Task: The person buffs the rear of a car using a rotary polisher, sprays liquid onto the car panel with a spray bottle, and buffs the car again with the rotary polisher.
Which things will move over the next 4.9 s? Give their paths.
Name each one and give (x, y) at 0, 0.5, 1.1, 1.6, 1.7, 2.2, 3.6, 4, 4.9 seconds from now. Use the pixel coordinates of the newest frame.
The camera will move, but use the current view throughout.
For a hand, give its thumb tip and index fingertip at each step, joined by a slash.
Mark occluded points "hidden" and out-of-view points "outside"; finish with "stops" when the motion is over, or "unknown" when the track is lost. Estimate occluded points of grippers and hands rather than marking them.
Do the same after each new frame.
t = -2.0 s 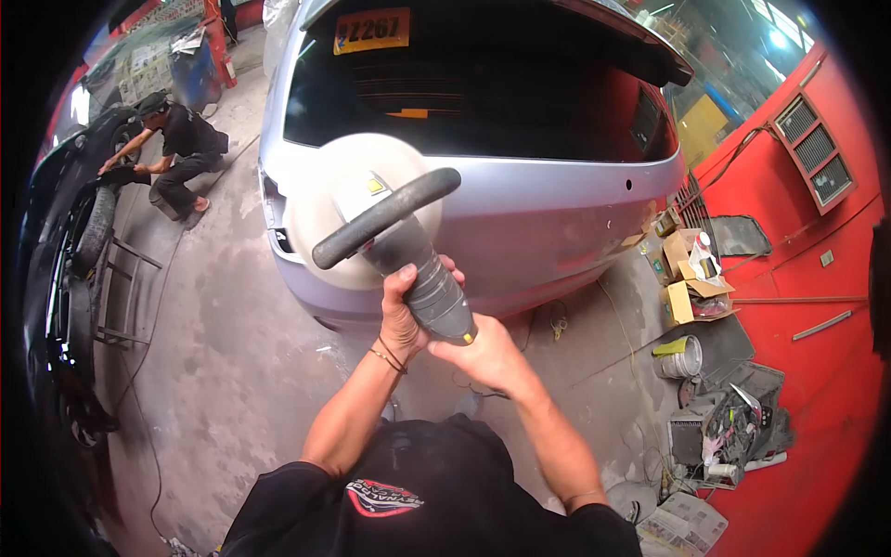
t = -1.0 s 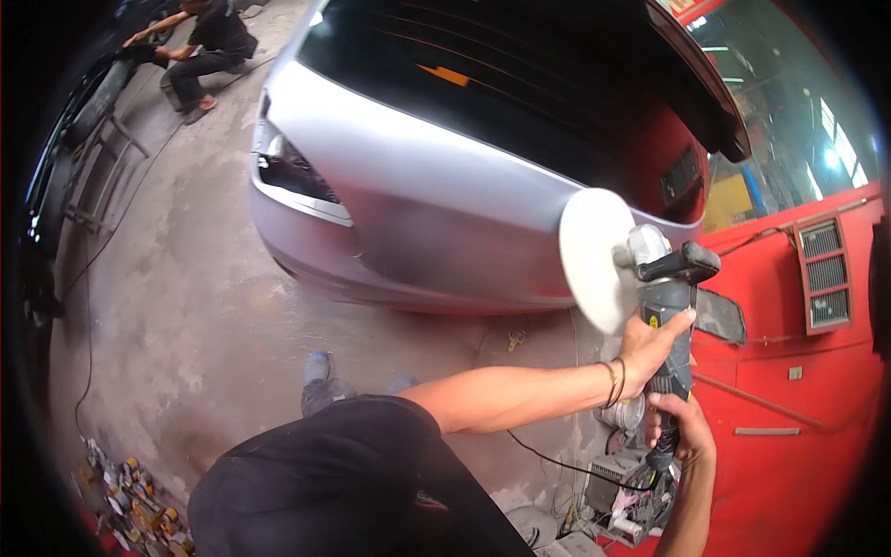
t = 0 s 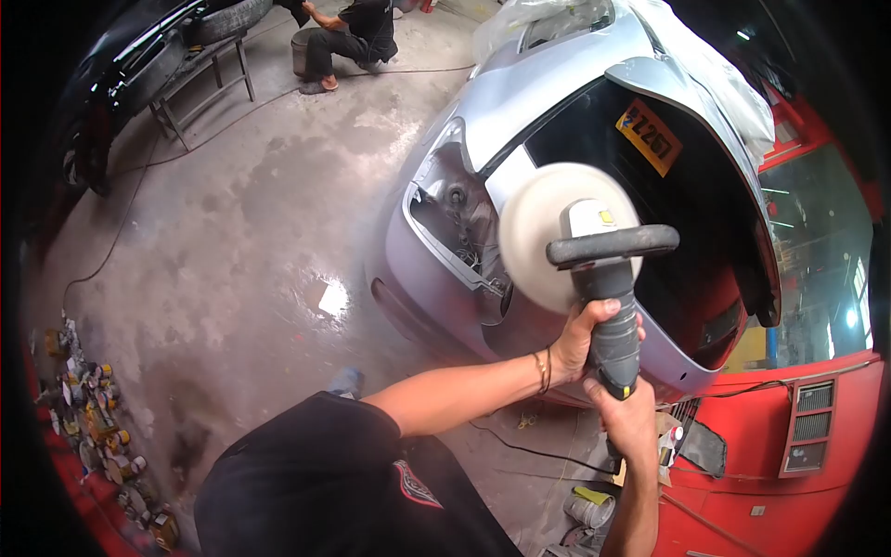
rotary polisher with white pad: (600, 267) (593, 185) (593, 183) (546, 295) (545, 317) (534, 298) (684, 411) (665, 348) (650, 406)
left hand: (614, 301)/(634, 315) (601, 209)/(631, 213) (594, 206)/(629, 212) (549, 322)/(571, 315) (547, 352)/(565, 344) (537, 327)/(549, 323) (682, 429)/(672, 426) (664, 370)/(657, 370) (653, 430)/(646, 421)
right hand: (592, 385)/(601, 386) (606, 296)/(616, 295) (598, 296)/(609, 295) (519, 381)/(527, 374) (504, 397)/(511, 395) (472, 372)/(476, 372) (632, 432)/(627, 434) (605, 398)/(600, 399) (598, 445)/(594, 448)

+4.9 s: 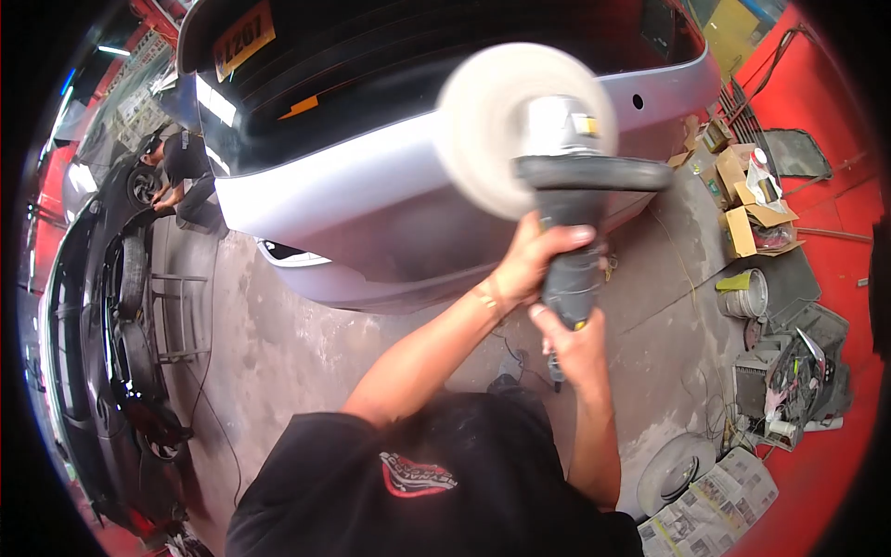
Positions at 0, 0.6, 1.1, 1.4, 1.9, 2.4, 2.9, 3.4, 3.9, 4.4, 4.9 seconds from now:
rotary polisher with white pad: (567, 195) (519, 258) (325, 312) (437, 273) (647, 172) (697, 164) (610, 114) (361, 174) (231, 205) (185, 217) (259, 166)
left hand: (583, 234)/(590, 216) (521, 315)/(508, 267) (347, 342)/(369, 315) (458, 321)/(477, 299) (667, 249)/(639, 233) (691, 256)/(663, 231) (678, 155)/(633, 131) (388, 164)/(395, 153) (225, 183)/(241, 176) (177, 196)/(192, 186) (244, 147)/(261, 144)
right hand: (538, 310)/(543, 314) (483, 345)/(487, 335) (380, 376)/(383, 354) (461, 368)/(473, 340) (632, 282)/(634, 280) (668, 244)/(668, 239) (644, 235)/(647, 216) (512, 206)/(502, 176) (349, 186)/(358, 158) (269, 185)/(284, 154) (389, 159)/(397, 132)

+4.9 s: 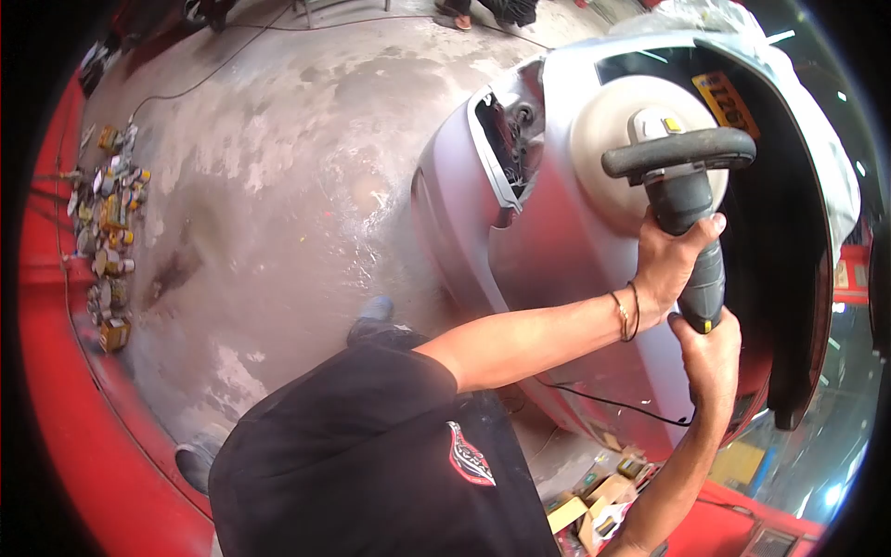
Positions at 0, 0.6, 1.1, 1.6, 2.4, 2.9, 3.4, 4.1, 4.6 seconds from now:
rotary polisher with white pad: (674, 188) (632, 75) (591, 101) (640, 367) (518, 337) (597, 257) (686, 417) (695, 267) (568, 161)
left hand: (718, 216)/(696, 199) (658, 85)/(663, 100) (614, 110)/(629, 131) (652, 400)/(649, 386) (508, 395)/(518, 365) (598, 298)/(583, 296) (670, 449)/(672, 424) (684, 297)/(674, 296) (561, 191)/(564, 211)
right hand: (678, 319)/(687, 312) (647, 196)/(655, 207) (612, 230)/(626, 231) (587, 440)/(598, 423) (437, 377)/(446, 369) (486, 349)/(504, 337) (599, 423)/(582, 422) (580, 278)/(565, 291) (456, 219)/(485, 231)

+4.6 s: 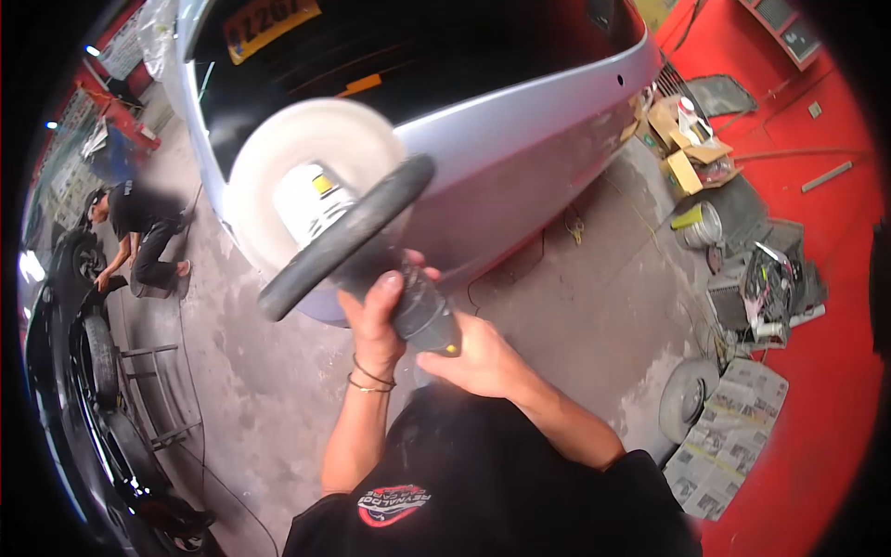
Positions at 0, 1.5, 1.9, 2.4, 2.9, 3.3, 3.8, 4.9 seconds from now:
rotary polisher with white pad: (351, 244) (390, 300) (374, 326) (464, 330) (568, 268) (611, 238) (622, 226) (630, 176)
left hand: (392, 272)/(405, 249) (393, 359)/(393, 323) (382, 382)/(385, 355) (466, 364)/(450, 336) (575, 294)/(552, 274) (620, 263)/(596, 249) (637, 253)/(613, 236) (644, 210)/(620, 186)
right hand: (420, 357)/(426, 320) (340, 367)/(345, 353) (326, 387)/(331, 373) (405, 378)/(399, 373) (521, 316)/(515, 320) (574, 296)/(569, 298) (595, 296)/(593, 301) (581, 244)/(578, 246)

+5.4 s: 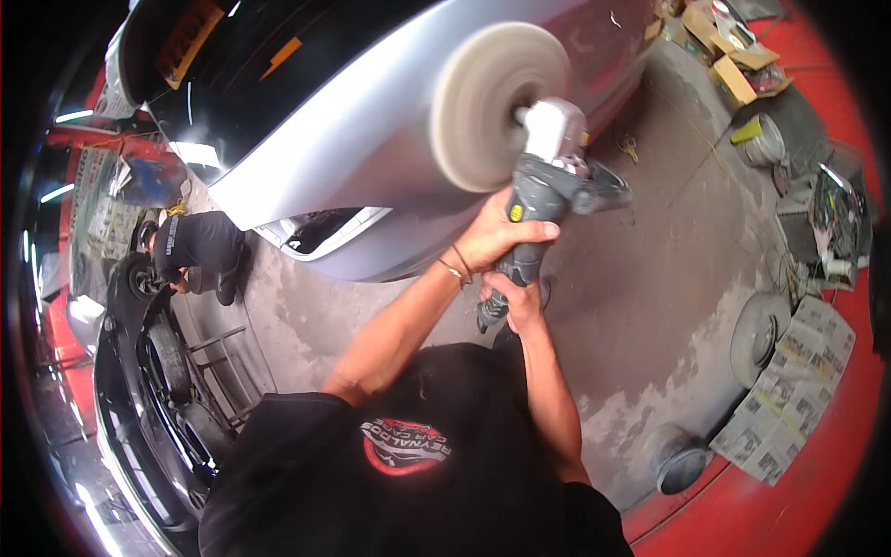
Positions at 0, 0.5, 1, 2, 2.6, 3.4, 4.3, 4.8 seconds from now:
rotary polisher with white pad: (543, 178) (583, 184) (553, 226) (628, 165) (469, 284) (247, 304) (540, 227) (555, 218)
left hand: (557, 230)/(551, 197) (589, 218)/(576, 201) (560, 255)/(544, 230) (637, 195)/(600, 183) (467, 319)/(445, 289) (259, 367)/(274, 337) (539, 263)/(533, 245) (558, 251)/(546, 232)
right hand: (490, 275)/(491, 265) (520, 253)/(517, 257) (495, 290)/(489, 288) (600, 230)/(590, 236) (417, 337)/(409, 341) (250, 369)/(254, 367) (472, 290)/(468, 294) (490, 277)/(486, 283)

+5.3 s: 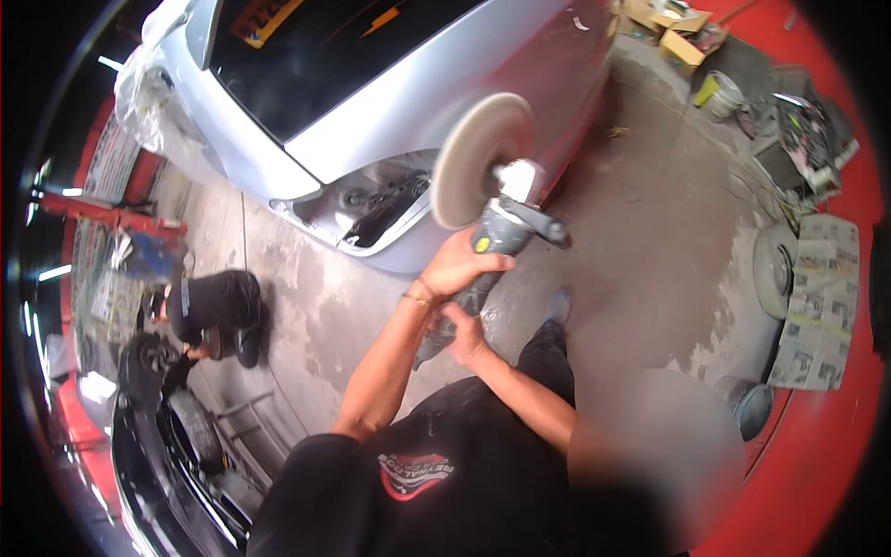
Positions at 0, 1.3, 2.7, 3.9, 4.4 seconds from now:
rotary polisher with white pad: (501, 223) (606, 142) (618, 86) (536, 140) (531, 111)
left hand: (509, 261)/(501, 239) (622, 158)/(594, 162) (651, 103)/(627, 92) (579, 110)/(550, 111) (578, 81)/(561, 85)
right hand: (440, 305)/(436, 306) (578, 196)/(558, 200) (614, 165)/(606, 155) (624, 141)/(613, 124) (626, 129)/(612, 113)

